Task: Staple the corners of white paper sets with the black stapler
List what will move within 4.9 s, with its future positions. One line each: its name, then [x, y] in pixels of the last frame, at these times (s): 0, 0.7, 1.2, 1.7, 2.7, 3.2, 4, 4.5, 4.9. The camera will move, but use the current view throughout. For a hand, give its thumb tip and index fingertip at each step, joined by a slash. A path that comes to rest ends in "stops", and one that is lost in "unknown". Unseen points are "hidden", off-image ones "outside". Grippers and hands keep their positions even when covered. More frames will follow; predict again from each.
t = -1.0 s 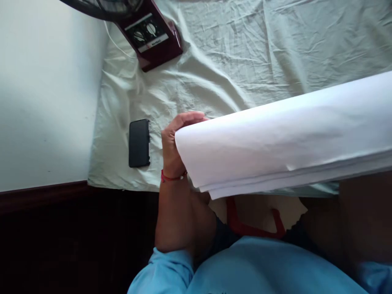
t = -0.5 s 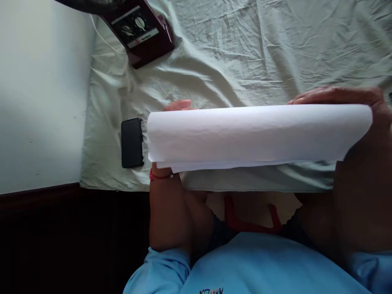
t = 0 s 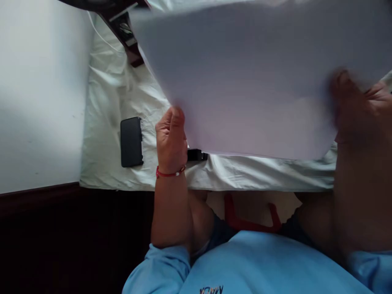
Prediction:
stack of white paper sheets: [257, 78] [278, 84] [271, 114] [268, 108] [272, 95] [275, 95] [268, 96] [267, 97] [267, 91]
left hand: [182, 107]/[191, 121] [206, 124]/[197, 121] [213, 128]/[211, 122] [210, 129]/[207, 134] [201, 130]/[197, 118] [203, 130]/[200, 124] [202, 125]/[203, 128] [201, 124]/[203, 128] [192, 121]/[192, 128]
right hand: [331, 77]/[324, 71] [316, 107]/[325, 87] unknown

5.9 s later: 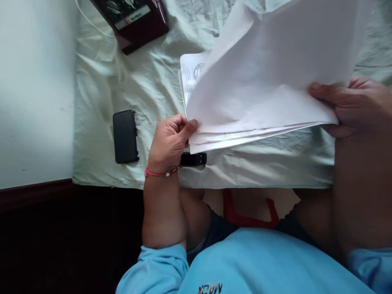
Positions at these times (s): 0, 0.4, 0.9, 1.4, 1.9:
left hand: [206, 120]/[194, 132] [207, 121]/[195, 131] [207, 117]/[191, 134] [211, 133]/[199, 131] [204, 120]/[197, 127]
right hand: [304, 88]/[317, 93] [305, 86]/[315, 88] [307, 85]/[315, 87] [308, 80]/[316, 82] [308, 82]/[317, 83]

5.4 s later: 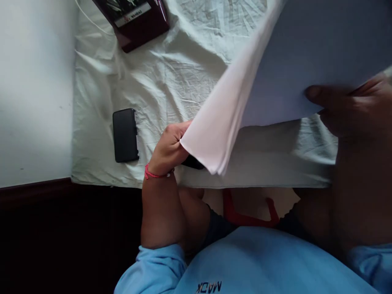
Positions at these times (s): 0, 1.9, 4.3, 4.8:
stack of white paper sheets: [282, 69] [254, 79] hidden hidden
black stapler: [190, 163] [190, 163] [187, 151] [184, 146]
left hand: [212, 133]/[205, 143] [198, 122]/[193, 118] [195, 159]/[194, 147] [193, 154]/[190, 142]

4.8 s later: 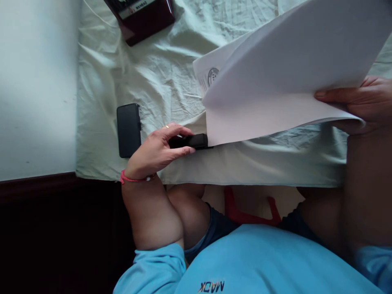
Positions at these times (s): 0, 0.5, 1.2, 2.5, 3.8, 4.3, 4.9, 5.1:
stack of white paper sheets: hidden [283, 78] [290, 78] [286, 82] [285, 73] [296, 70] [296, 74] [299, 76]
black stapler: [189, 142] [191, 142] [191, 141] [191, 139] [192, 136] [177, 127] stops
left hand: [198, 150]/[195, 138] [200, 151]/[197, 139] [199, 149]/[197, 137] [199, 147]/[195, 136] [191, 142]/[198, 131] [198, 117]/[190, 108] [215, 114]/[211, 123] [227, 117]/[221, 120]

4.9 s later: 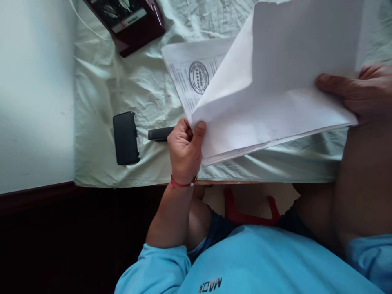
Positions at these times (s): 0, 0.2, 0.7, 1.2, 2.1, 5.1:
stack of white paper sheets: [276, 80] [278, 81] [279, 69] [282, 74] [282, 69] [276, 84]
left hand: [204, 120]/[202, 128] [214, 122]/[211, 124] [224, 125]/[211, 132] [224, 125]/[211, 134] [213, 116]/[211, 135] [208, 128]/[208, 133]
right hand: [316, 82]/[317, 81] [317, 81]/[321, 75] [322, 74]/[332, 70] [320, 75]/[331, 70] [322, 74]/[334, 69] [302, 107]/[307, 94]

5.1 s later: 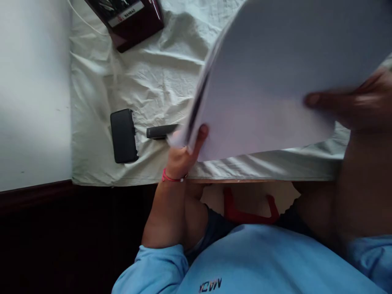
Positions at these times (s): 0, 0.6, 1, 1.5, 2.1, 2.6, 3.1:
stack of white paper sheets: [279, 80] [277, 86] [277, 81] [261, 84] [259, 82] [260, 81] [253, 82]
left hand: [208, 126]/[208, 131] [210, 119]/[212, 123] [208, 135]/[207, 135] [187, 143]/[194, 142] [184, 145]/[201, 143] [172, 138]/[184, 145] [187, 145]/[189, 142]
right hand: [305, 105]/[310, 91] [299, 102]/[302, 89] [298, 96]/[302, 88] [279, 102]/[284, 95] [278, 100]/[283, 96] [279, 99]/[284, 93] [274, 101]/[277, 94]

